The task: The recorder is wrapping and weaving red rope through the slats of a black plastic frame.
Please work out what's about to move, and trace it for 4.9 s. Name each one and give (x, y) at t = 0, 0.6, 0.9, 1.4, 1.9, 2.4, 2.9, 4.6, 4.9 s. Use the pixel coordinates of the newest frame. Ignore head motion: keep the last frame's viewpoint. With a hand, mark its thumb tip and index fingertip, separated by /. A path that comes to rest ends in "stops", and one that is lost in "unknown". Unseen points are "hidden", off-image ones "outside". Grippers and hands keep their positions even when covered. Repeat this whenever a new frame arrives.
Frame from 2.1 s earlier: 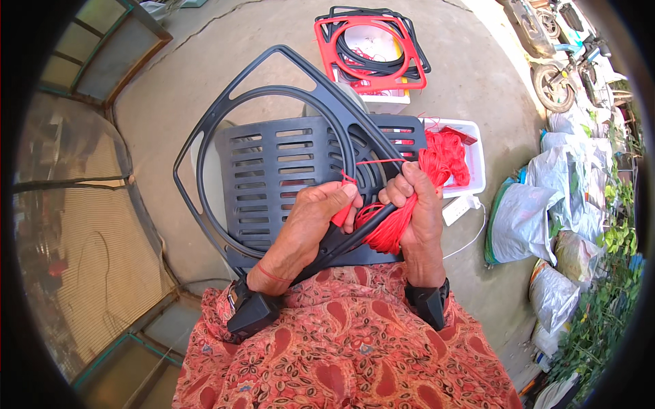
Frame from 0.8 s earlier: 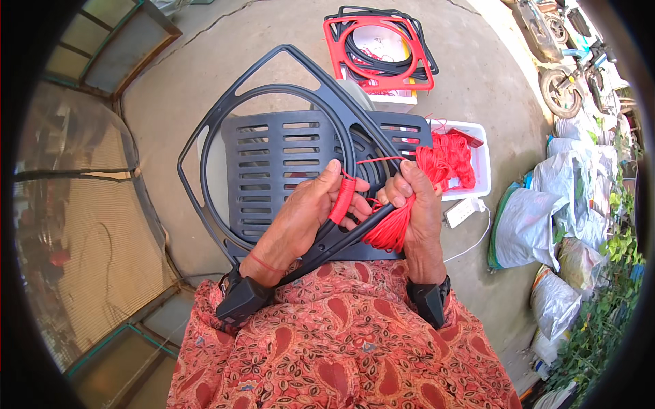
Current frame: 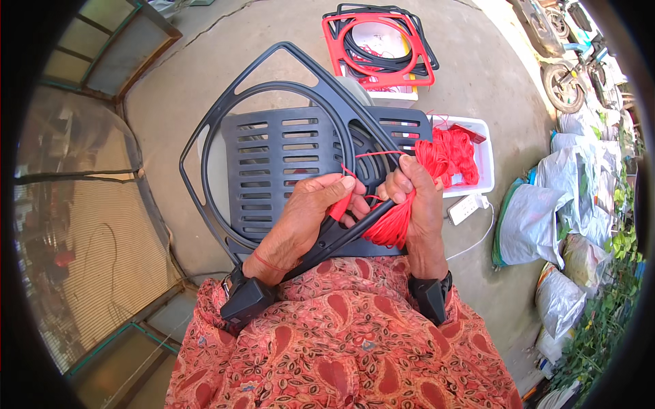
black plastic frame with round opening: (280, 166) (282, 165) (278, 171) (284, 164) (277, 165) (275, 168) (275, 169) (274, 168) (263, 170)
bundle of red rope: (406, 200) (406, 202) (407, 207) (440, 203) (486, 238) (485, 220) (509, 251) (290, 129) (292, 148)
left hand: (348, 175)/(362, 193) (353, 165)/(364, 186) (352, 180)/(359, 201) (345, 169)/(366, 199) (364, 191)/(365, 202) (347, 184)/(366, 197) (350, 191)/(365, 203) (352, 187)/(365, 208) (332, 176)/(347, 192)
right hand: (407, 158)/(408, 172) (407, 158)/(408, 173) (408, 164)/(408, 176) (425, 187)/(432, 182) (466, 246)/(476, 240) (468, 223)/(493, 209) (531, 243)/(531, 227) (336, 147)/(319, 149) (349, 160)/(351, 137)

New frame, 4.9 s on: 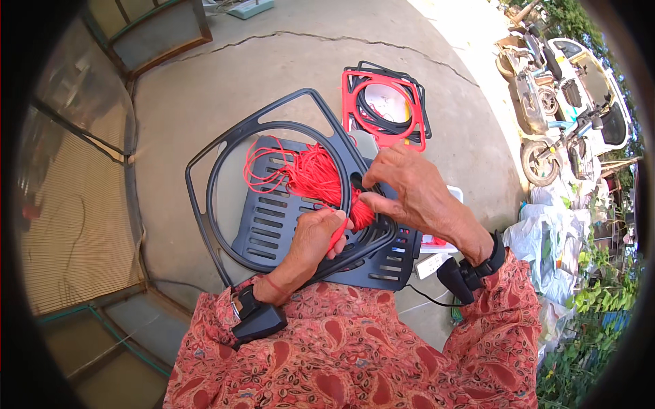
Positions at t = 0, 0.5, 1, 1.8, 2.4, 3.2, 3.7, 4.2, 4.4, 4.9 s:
black plastic frame with round opening: (281, 192) (273, 193) (272, 194) (273, 193) (237, 195) (195, 215) (220, 176) (210, 188) (203, 188) (227, 142)
bundle of red rope: (322, 179) (325, 188) (344, 195) (390, 201) (347, 189) (281, 164) (350, 147) (307, 157) (308, 153) (437, 199)
dark slatted plastic panel: (325, 213) (325, 213) (325, 213) (336, 217) (349, 219) (318, 221) (326, 215) (316, 212) (308, 209) (311, 206)
left hand: (342, 211)/(350, 228) (336, 206)/(342, 220) (333, 204)/(339, 219) (332, 201)/(340, 214) (293, 186)/(300, 198) (226, 185)/(236, 196) (272, 165)/(282, 176) (244, 173)/(257, 185) (233, 170)/(246, 182) (313, 192)/(305, 194)
right hand: (368, 200)/(372, 182) (366, 222)/(370, 205) (370, 220)/(372, 201) (391, 193)/(382, 197) (363, 171)/(356, 172) (300, 125)/(289, 132) (350, 118)/(345, 123) (298, 129)/(305, 136) (301, 122)/(303, 127) (487, 164)/(474, 165)

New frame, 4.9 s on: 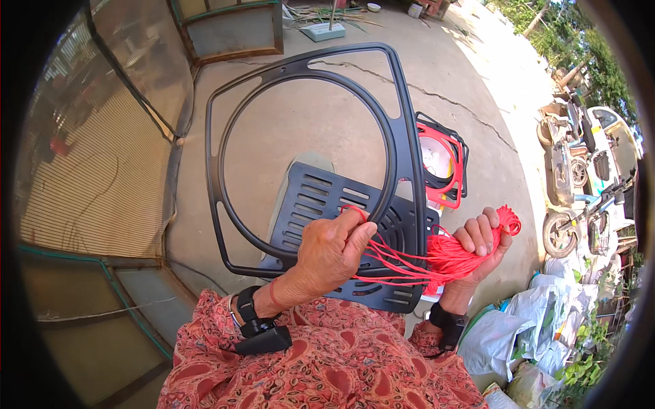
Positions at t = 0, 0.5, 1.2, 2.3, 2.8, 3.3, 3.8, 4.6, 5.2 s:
black plastic frame with round opening: (307, 164) (347, 202) (345, 197) (363, 205) (350, 199) (347, 200) (346, 199) (346, 204) (343, 207)
bundle of red rope: (466, 248) (487, 323) (417, 297) (432, 289) (453, 318) (475, 327) (467, 324) (462, 244) (353, 197)
left hand: (371, 224)/(363, 224) (387, 236)/(384, 246) (385, 231)/(382, 243) (401, 250)/(392, 259) (391, 242)/(388, 250) (392, 255)/(389, 256) (388, 240)/(380, 257) (394, 253)/(382, 254) (395, 257)/(387, 262)
right hand: (509, 226)/(499, 226) (521, 308)/(512, 308) (408, 289)/(403, 283) (413, 285)/(420, 286) (441, 308)/(445, 313) (435, 339)/(455, 332) (423, 349)/(441, 331) (423, 268)/(443, 249) (361, 194)/(350, 183)

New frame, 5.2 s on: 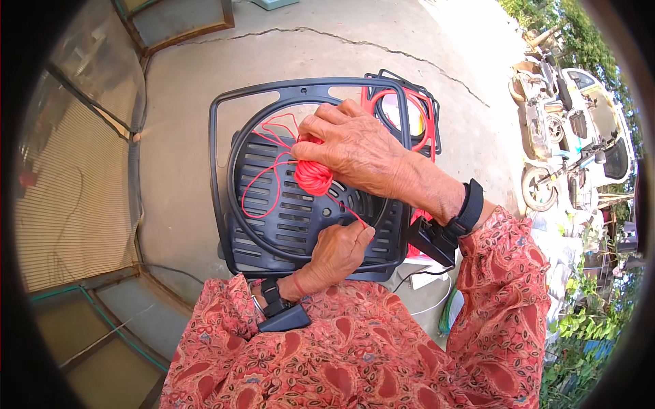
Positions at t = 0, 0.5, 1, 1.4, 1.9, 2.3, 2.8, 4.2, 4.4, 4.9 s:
black plastic frame with round opening: (307, 180) (306, 180) (295, 172) stops
bundle of red rope: (315, 169) (354, 170) (355, 193) (362, 194) (350, 209) (347, 220) (506, 291) (394, 277) (387, 278) (449, 286)
left hand: (372, 229)/(364, 235) (369, 232)/(360, 238) (356, 207)/(352, 215) (357, 206)/(351, 209) (354, 215)/(349, 208) (355, 223)/(350, 204) (353, 200)/(351, 208) (355, 205)/(354, 212) (356, 206)/(354, 213) (352, 201)/(351, 210)
right hand: (324, 164)/(310, 153) (365, 202)/(349, 196) (367, 244)/(387, 234) (378, 229)/(395, 229) (350, 253)/(359, 204) (354, 229)/(351, 196) (543, 262)/(522, 258) (384, 264)/(388, 256) (373, 269)/(381, 273) (441, 276)/(441, 263)

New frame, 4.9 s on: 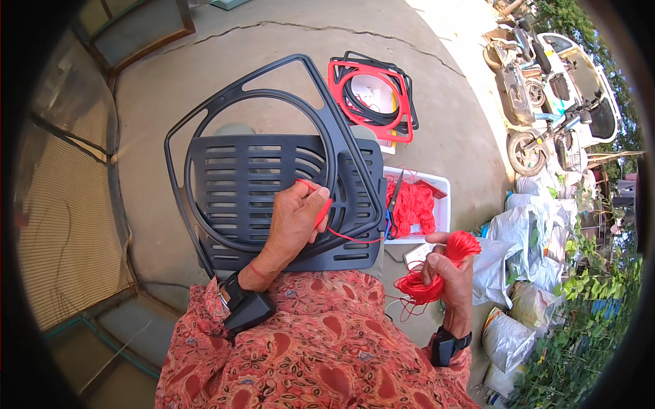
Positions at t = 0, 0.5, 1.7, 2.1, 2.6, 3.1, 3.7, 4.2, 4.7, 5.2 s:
black plastic frame with round opening: (264, 170) (263, 171) (263, 174) (265, 182) (253, 195) (235, 182) (275, 167) (266, 166) (268, 161) (262, 168)
bundle of red rope: (440, 268) (448, 269) (239, 153) (281, 150) (296, 163) (287, 165) (325, 184) (325, 187) (325, 185) (314, 216)
left hand: (326, 189)/(327, 199) (326, 190)/(328, 204) (336, 203)/(328, 213) (327, 222)/(317, 233) (313, 240)/(303, 246) (294, 232)/(282, 239) (327, 242)/(310, 243) (317, 221)/(304, 226) (324, 217)/(309, 224) (312, 223)/(304, 215)
right hand: (431, 258)/(430, 244) (445, 258)/(448, 260) (264, 164)/(235, 122) (288, 156)/(262, 153) (303, 186)/(291, 185) (290, 171)/(279, 166) (328, 205)/(312, 206) (331, 244)/(355, 226) (323, 242)/(342, 235) (310, 243)/(318, 220)

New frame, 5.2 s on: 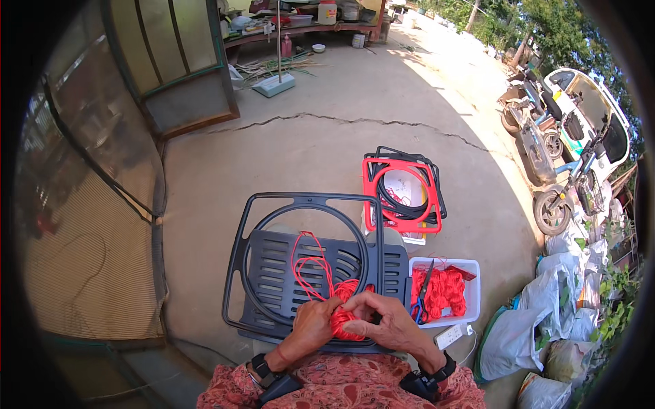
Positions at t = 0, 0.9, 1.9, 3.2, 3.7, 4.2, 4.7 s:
bundle of red rope: (349, 310) (570, 353) (484, 390) (356, 243) (349, 262) (347, 296) (350, 280)
left hand: (347, 314)/(340, 307) (344, 293)/(335, 304) (343, 290)/(342, 292) (350, 302)/(343, 309) (349, 309)/(342, 316) (345, 301)/(340, 308) (343, 290)/(335, 299)
right hand: (345, 331)/(352, 313) (588, 336)/(583, 333) (468, 406)/(477, 394) (358, 250)/(344, 248) (349, 278)/(331, 275) (343, 274)/(332, 271) (359, 315)/(356, 311)

